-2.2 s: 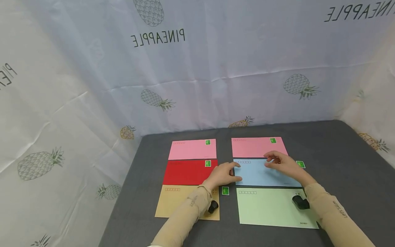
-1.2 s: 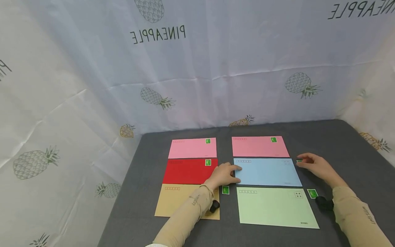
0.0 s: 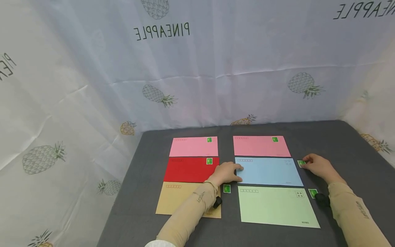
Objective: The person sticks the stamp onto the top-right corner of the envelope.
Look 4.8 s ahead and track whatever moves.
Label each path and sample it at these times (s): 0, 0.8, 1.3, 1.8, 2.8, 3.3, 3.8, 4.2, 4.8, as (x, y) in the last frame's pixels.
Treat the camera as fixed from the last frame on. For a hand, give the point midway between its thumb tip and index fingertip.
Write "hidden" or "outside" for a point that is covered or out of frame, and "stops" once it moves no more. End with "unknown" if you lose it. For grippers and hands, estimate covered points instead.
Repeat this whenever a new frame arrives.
green postage stamp: (302, 164) (303, 164) (300, 160) (287, 161) (283, 162) stops
right hand: (308, 165) (308, 165) (303, 159) (290, 161) stops

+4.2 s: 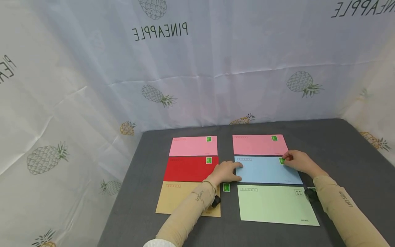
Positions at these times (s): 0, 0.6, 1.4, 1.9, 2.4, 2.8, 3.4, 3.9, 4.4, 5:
left hand: (243, 175) (242, 173) (236, 171) (223, 169) (206, 172) (193, 179) (177, 194) (171, 200) stops
right hand: (287, 163) (287, 160) (275, 157) (259, 161) (241, 171) (231, 180) (223, 188) (226, 188) (227, 188) (223, 185)

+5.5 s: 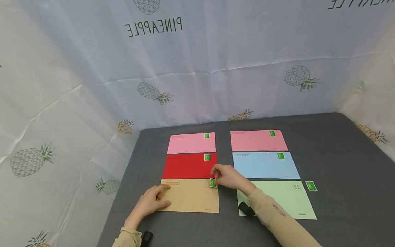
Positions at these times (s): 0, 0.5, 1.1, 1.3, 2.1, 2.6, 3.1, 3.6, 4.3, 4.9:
left hand: (170, 198) (170, 198) (169, 197) (169, 198) (170, 198) (170, 198) (169, 195) (175, 192) (201, 185) (226, 188)
right hand: (213, 181) (209, 181) (208, 179) (208, 180) (211, 187) (211, 187) (210, 187) (215, 186) (241, 182) (267, 183)

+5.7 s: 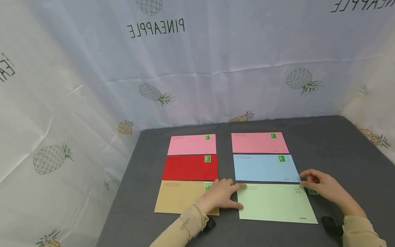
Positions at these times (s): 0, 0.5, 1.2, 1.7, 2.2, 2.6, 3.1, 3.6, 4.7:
green postage stamp: (313, 191) (312, 189) (311, 188) (311, 189) (308, 187) (294, 189) (291, 190) stops
right hand: (302, 183) (313, 187) (316, 189) (316, 188) (313, 186) (299, 187) (296, 188) stops

